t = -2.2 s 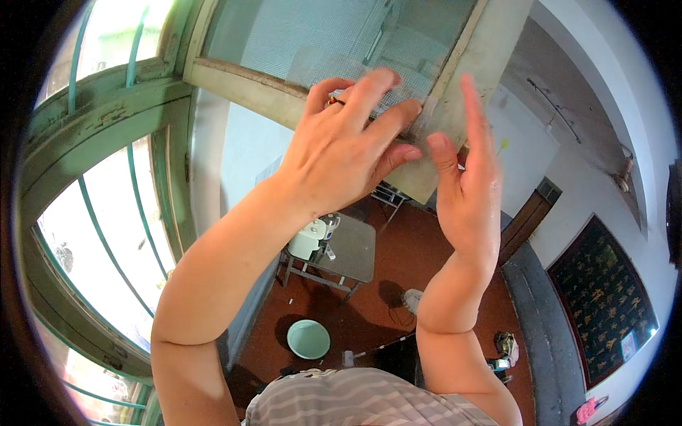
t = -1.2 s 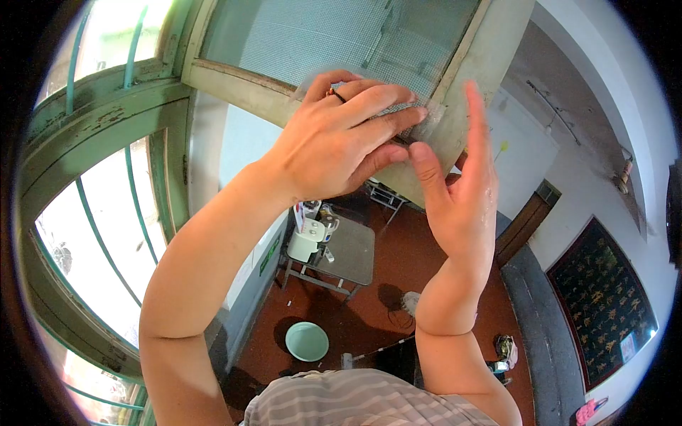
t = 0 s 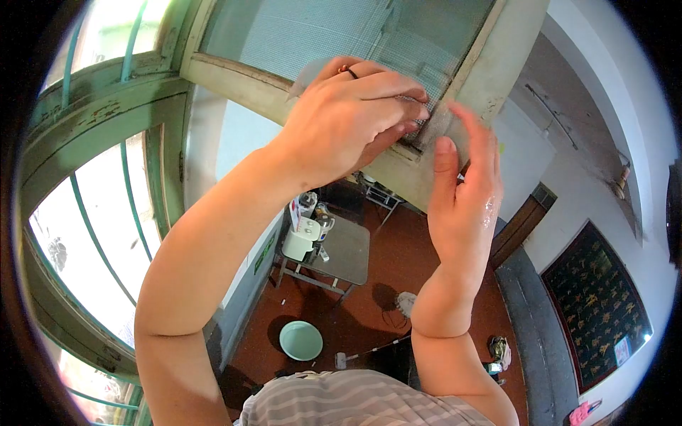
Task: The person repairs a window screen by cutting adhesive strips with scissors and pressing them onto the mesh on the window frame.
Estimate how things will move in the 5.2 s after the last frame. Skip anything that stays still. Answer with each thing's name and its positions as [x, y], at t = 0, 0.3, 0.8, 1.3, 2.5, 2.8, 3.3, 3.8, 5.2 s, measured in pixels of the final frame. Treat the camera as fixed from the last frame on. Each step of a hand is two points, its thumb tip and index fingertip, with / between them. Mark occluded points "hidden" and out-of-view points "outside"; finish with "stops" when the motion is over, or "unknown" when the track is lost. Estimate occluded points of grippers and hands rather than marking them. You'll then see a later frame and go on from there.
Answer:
translucent mesh repair strip: [389, 112] [392, 112] [405, 114] [412, 117] [410, 115] [408, 115] [413, 118] [411, 119] [383, 97]
left hand: [404, 128]/[418, 116] [403, 130]/[417, 112] [410, 135]/[430, 103] [414, 138]/[434, 106] [410, 94]/[429, 94] [413, 95]/[430, 92] [403, 97]/[429, 101] [420, 98]/[441, 87] [322, 131]/[316, 69]

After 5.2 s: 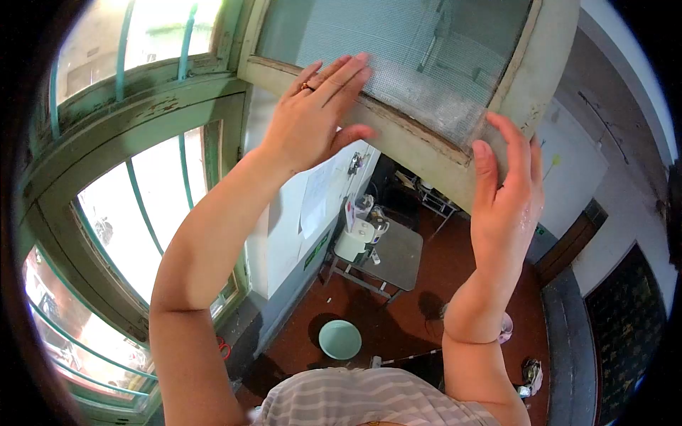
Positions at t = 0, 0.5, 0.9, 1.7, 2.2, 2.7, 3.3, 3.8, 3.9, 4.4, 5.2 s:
translucent mesh repair strip: [426, 101] [427, 102] [412, 95] [417, 96] [417, 96] [415, 97] [417, 99] [414, 99] [415, 97] [413, 97] [420, 98]
left hand: [372, 132]/[365, 75] [359, 133]/[371, 79] [334, 124]/[341, 65] [337, 125]/[346, 64] [321, 123]/[349, 83] [345, 73]/[343, 63] [344, 78]/[356, 67] [344, 79]/[357, 56] [343, 78]/[357, 54] [340, 76]/[358, 41] [330, 60]/[340, 39]

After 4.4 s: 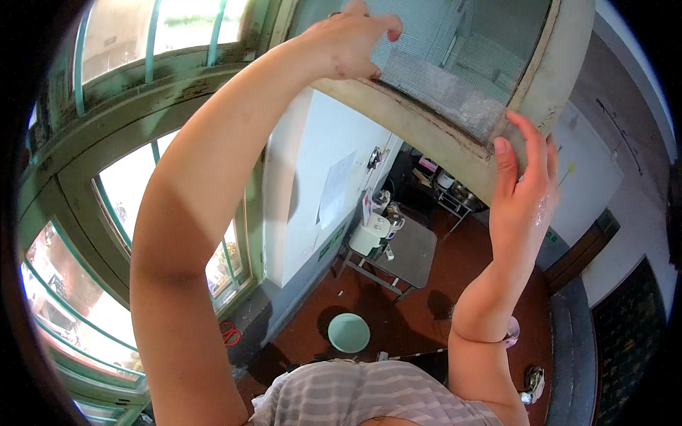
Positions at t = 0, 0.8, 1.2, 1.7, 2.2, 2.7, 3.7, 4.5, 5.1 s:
green wooden screen window sash: [429, 34] [429, 34] [429, 34] [429, 34] [434, 50] [439, 50] [434, 44] stops
left hand: [371, 69]/[389, 38] [363, 54]/[373, 35] [370, 70]/[385, 50] [344, 51]/[358, 37] [404, 84]/[420, 76] [493, 124]/[509, 111] [498, 103]/[504, 98] [142, 324]/[139, 312] [194, 364]/[189, 362]
right hand: [504, 140]/[515, 117] [502, 143]/[515, 118] [504, 140]/[515, 119] [505, 141]/[515, 119] [505, 143]/[517, 121] [502, 148]/[523, 120] [498, 164]/[535, 136] [483, 188]/[518, 172] [340, 232]/[354, 213]

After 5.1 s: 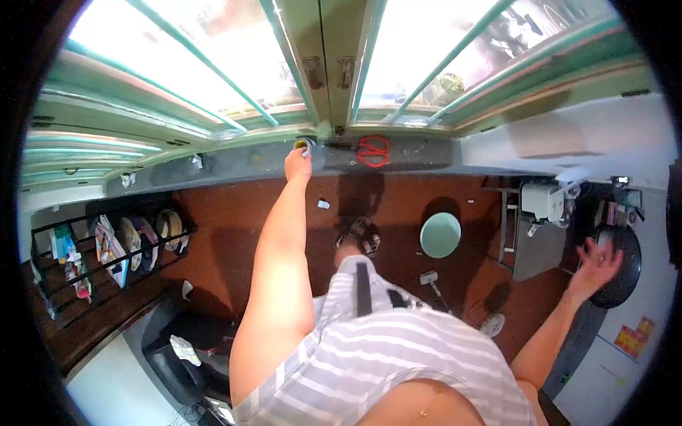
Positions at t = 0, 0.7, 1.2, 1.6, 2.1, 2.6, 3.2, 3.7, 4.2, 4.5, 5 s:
roll of white-backed screen repair tape: [304, 145] [403, 220] [575, 294] hidden hidden hidden hidden hidden hidden hidden hidden
left hand: [308, 155]/[304, 149] [402, 228]/[404, 223] [545, 309]/[565, 289] unknown
right hand: [601, 249]/[617, 248] [479, 262]/[489, 231] [577, 324]/[594, 298] unknown

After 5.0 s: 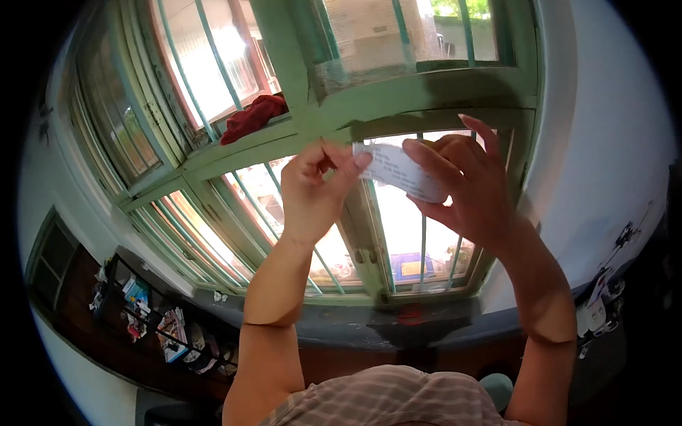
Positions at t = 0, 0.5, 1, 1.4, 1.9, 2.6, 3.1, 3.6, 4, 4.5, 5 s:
green wooden screen window sash: [400, 32] [400, 32] [400, 32] [400, 32] [400, 27] [402, 25] [403, 24] [395, 21] [377, 27] [372, 24] [393, 23]
roll of white-backed screen repair tape: [413, 174] [370, 79] [345, 72] [340, 69] [334, 70] [333, 76] [331, 76] [345, 71] [349, 71] [359, 70] [432, 53]
left hand: [363, 160]/[356, 158] [330, 88]/[320, 88] [320, 84]/[311, 81] [323, 74]/[312, 78] [318, 72]/[268, 59] [315, 71]/[261, 60] [319, 75]/[265, 55] [323, 79]/[260, 55] [321, 79]/[260, 47] [324, 73]/[302, 48] [327, 71]/[324, 64]
right hand: [419, 189]/[405, 147] [395, 89]/[376, 76] [363, 88]/[350, 74] [356, 88]/[350, 78] [348, 85]/[344, 78] [347, 85]/[353, 77] [365, 82]/[364, 78] [371, 90]/[359, 70] [377, 76]/[376, 74] [385, 69]/[354, 64] [467, 49]/[417, 54]

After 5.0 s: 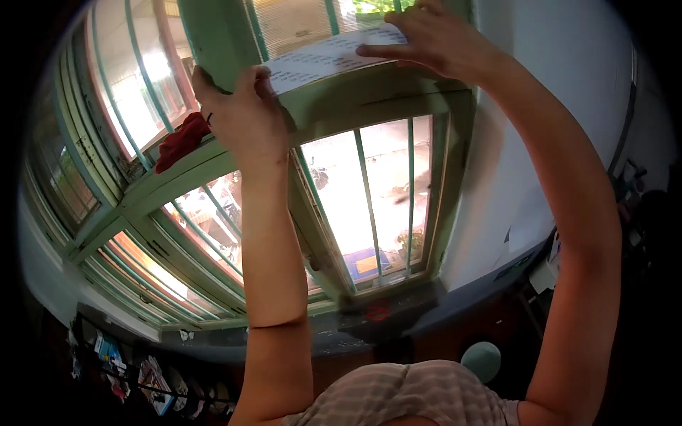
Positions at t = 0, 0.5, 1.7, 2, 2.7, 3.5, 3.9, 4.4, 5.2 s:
green wooden screen window sash: [330, 19] [334, 21] [348, 52] hidden hidden hidden hidden hidden hidden
roll of white-backed screen repair tape: [373, 45] [370, 51] [467, 159] [452, 255] [365, 333] [366, 304] [379, 300] [386, 303] [387, 302]
red-handled scissors: [377, 312] [377, 312] [377, 312] [377, 312] [377, 312] [396, 322] [405, 334] [403, 324] [404, 318]
left hand: [263, 75]/[260, 68] [262, 76]/[259, 66] [428, 154]/[444, 149] [440, 250]/[446, 251] [362, 327]/[364, 331] [362, 299]/[364, 303] [377, 293]/[378, 296] [382, 291]/[384, 300] [391, 298]/[393, 294]
right hand: [408, 38]/[357, 48] [390, 51]/[362, 54] [463, 188]/[457, 149] [433, 293]/[444, 263] [386, 323]/[384, 320] [392, 337]/[393, 323] [401, 346]/[403, 333] [404, 327]/[396, 327] [411, 319]/[396, 324]

